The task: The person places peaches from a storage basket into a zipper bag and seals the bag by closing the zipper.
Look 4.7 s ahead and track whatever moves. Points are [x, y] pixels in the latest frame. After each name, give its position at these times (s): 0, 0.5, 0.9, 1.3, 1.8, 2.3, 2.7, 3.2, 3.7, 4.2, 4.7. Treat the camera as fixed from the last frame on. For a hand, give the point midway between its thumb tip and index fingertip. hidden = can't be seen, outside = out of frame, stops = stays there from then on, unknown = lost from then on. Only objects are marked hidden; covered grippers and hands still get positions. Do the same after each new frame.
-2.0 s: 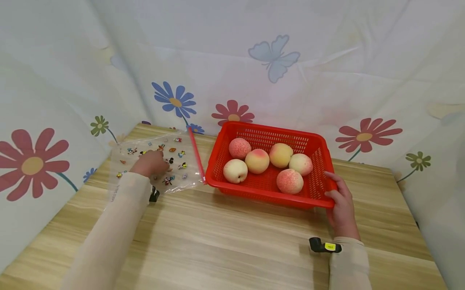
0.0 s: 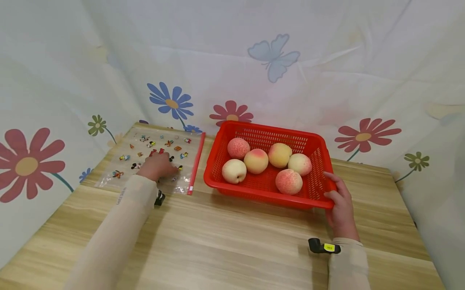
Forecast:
clear cartoon-print zipper bag with red zip: [153, 159] [155, 157] [155, 158] [156, 158] [156, 158] [157, 158] [155, 158] [154, 158] [158, 158] [164, 159] [169, 158]
left hand: [170, 164] [172, 166] [172, 167] [178, 161] [193, 164] [193, 166] [192, 162] [187, 159] [185, 154] [191, 152] [196, 152]
right hand: [317, 179] [317, 179] [317, 179] [317, 179] [317, 179] [317, 179] [319, 178] [323, 165] [281, 159] [253, 157] [232, 154]

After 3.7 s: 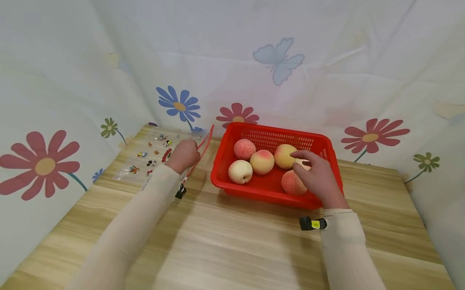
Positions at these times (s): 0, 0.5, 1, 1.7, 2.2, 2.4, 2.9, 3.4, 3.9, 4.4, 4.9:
clear cartoon-print zipper bag with red zip: [166, 159] [173, 160] [177, 158] [177, 161] [179, 161] [177, 160] [177, 163] [178, 162] [176, 153] [173, 151] [181, 158]
left hand: [192, 155] [198, 152] [203, 152] [202, 150] [202, 150] [201, 150] [200, 149] [196, 138] [164, 121] [164, 120] [182, 129]
right hand: [286, 160] [259, 157] [238, 155] [214, 150] [206, 150] [205, 151] [206, 149] [205, 145] [211, 148] [210, 150] [210, 152]

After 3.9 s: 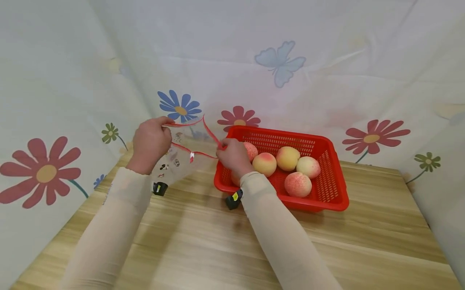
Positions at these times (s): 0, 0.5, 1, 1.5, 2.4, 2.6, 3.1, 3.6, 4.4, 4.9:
clear cartoon-print zipper bag with red zip: [179, 157] [176, 155] [184, 162] [187, 164] [189, 165] [189, 166] [189, 166] [190, 166] [193, 167] [194, 167]
cream-white peach: [237, 177] [237, 177] [237, 177] [237, 177] [237, 177] [237, 177] [241, 175] [241, 172] [244, 157] [230, 149]
left hand: [166, 125] [166, 124] [184, 133] [190, 135] [192, 137] [192, 138] [192, 138] [193, 138] [198, 139] [201, 140]
right hand: [213, 151] [213, 153] [213, 155] [215, 157] [229, 159] [230, 164] [228, 173] [230, 170] [234, 151] [222, 143]

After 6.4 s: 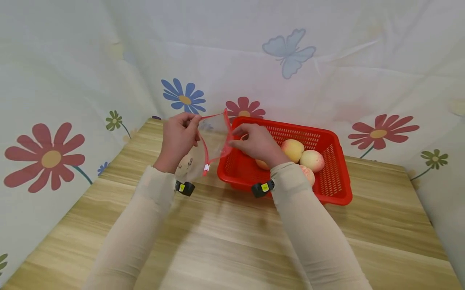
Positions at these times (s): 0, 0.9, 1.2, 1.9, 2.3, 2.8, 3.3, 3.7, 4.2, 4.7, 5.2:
cream-white peach: [183, 165] [190, 166] stops
pink and cream peach: [307, 176] [307, 176] [307, 176] [307, 176] [307, 176] [307, 176] [307, 176] [298, 177] [296, 177] [299, 178] [295, 170]
left hand: [199, 120] [208, 124] [210, 125] [209, 127] [209, 127] [210, 128] [210, 128] stops
right hand: [227, 140] [252, 144] [264, 148] [283, 158] [287, 164] [289, 167] [289, 169] [289, 173] [288, 175] [289, 174] [285, 168]

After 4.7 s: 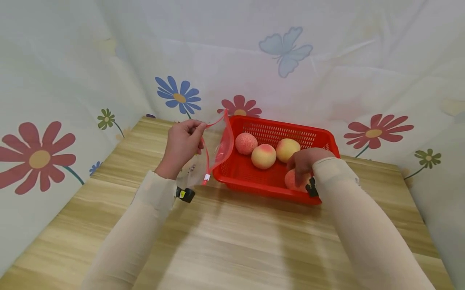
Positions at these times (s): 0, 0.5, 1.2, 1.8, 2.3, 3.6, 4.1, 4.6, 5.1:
pink and cream peach: [296, 180] [292, 171] [279, 158] [265, 156] [253, 149] [229, 147] [221, 146] [198, 164] [199, 165]
right hand: [285, 174] [281, 168] [268, 155] [255, 150] [243, 146] [221, 143] [221, 141] [225, 142] [237, 142]

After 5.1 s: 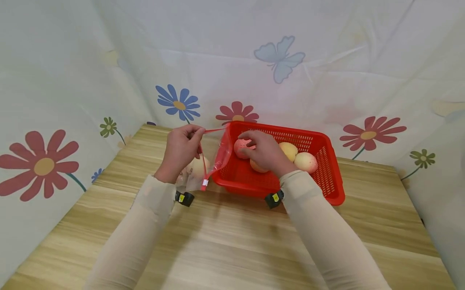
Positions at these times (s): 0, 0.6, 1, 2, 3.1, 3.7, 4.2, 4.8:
right hand: [235, 146] [254, 141] [266, 137] [286, 143] [292, 154] [291, 159] [292, 160] [294, 153]

